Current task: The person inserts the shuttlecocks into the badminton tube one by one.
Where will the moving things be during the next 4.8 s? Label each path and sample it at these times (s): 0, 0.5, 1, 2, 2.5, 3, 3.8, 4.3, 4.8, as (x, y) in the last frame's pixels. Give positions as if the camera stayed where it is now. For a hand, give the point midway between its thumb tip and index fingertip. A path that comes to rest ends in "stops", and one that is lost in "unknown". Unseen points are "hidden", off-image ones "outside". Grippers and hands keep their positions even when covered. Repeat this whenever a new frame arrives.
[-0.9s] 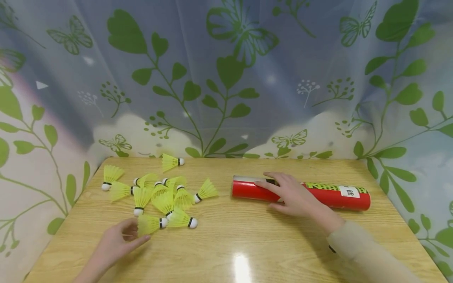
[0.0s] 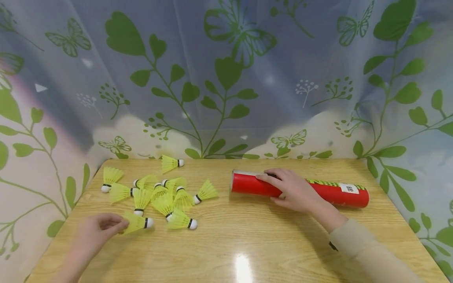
red badminton tube: (299, 189) (292, 182) (288, 176) (289, 168) stops
yellow shuttlecock: (137, 223) (141, 204) (165, 184) (220, 157) (242, 163) (248, 165) stops
left hand: (135, 218) (138, 199) (161, 179) (211, 154) (232, 158) (246, 167) (253, 169) (252, 170) (227, 168)
right hand: (262, 185) (263, 178) (266, 173) (276, 166) (279, 169) stops

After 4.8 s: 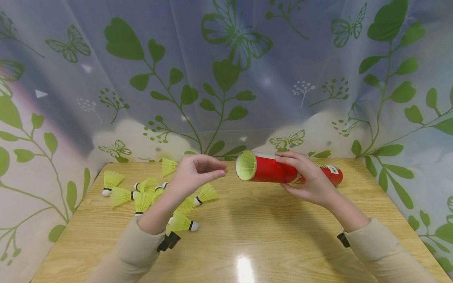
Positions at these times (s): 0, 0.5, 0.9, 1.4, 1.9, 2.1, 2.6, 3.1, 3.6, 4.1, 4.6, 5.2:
yellow shuttlecock: (183, 223) (183, 223) (183, 223) (183, 223) (184, 222) (184, 223) (186, 219) (192, 210) (198, 193) (198, 183) (206, 171) (223, 163)
left hand: (226, 169) (196, 180) (179, 194) (173, 209) (176, 218) (176, 218) (179, 212) (185, 203) (191, 189) (190, 179) (197, 168) (213, 159)

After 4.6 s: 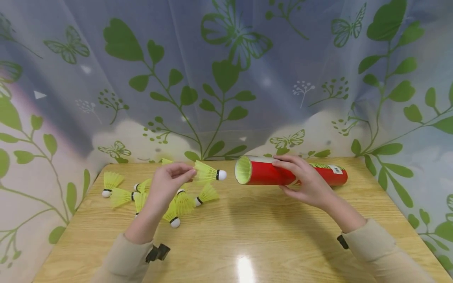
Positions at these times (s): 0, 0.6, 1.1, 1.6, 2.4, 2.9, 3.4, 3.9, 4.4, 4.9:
yellow shuttlecock: (209, 173) (226, 164) (239, 165) (245, 168) stops
left hand: (198, 169) (214, 160) (230, 161) (244, 168) (250, 170) (231, 166) (196, 171) (175, 186) (165, 194) (163, 197)

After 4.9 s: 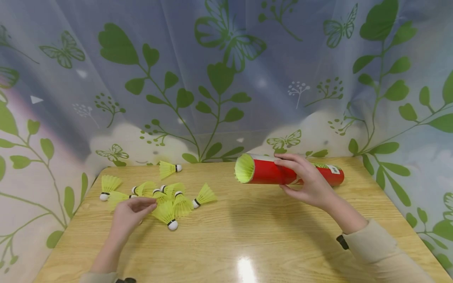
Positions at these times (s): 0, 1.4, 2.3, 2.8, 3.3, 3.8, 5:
yellow shuttlecock: (166, 215) (161, 213) (171, 184) (198, 163) (216, 156) (235, 158) (244, 163)
left hand: (161, 199) (156, 203) (166, 177) (188, 158) (205, 151) (223, 153) (247, 167)

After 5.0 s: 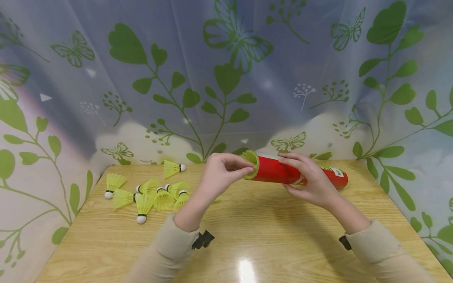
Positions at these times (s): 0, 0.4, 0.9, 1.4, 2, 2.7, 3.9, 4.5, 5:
left hand: (252, 167) (255, 169) (254, 171) (234, 167) (197, 170) (184, 187) (181, 200) (177, 197) (173, 186)

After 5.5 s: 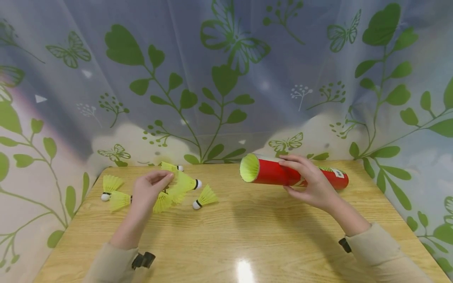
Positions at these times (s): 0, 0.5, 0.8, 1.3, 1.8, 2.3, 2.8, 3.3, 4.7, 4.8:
yellow shuttlecock: (185, 183) (203, 165) (218, 160) (240, 165) (245, 168) stops
left hand: (177, 172) (194, 155) (208, 149) (231, 153) (239, 159) (241, 160) (244, 160) (243, 161) (191, 161) (185, 162)

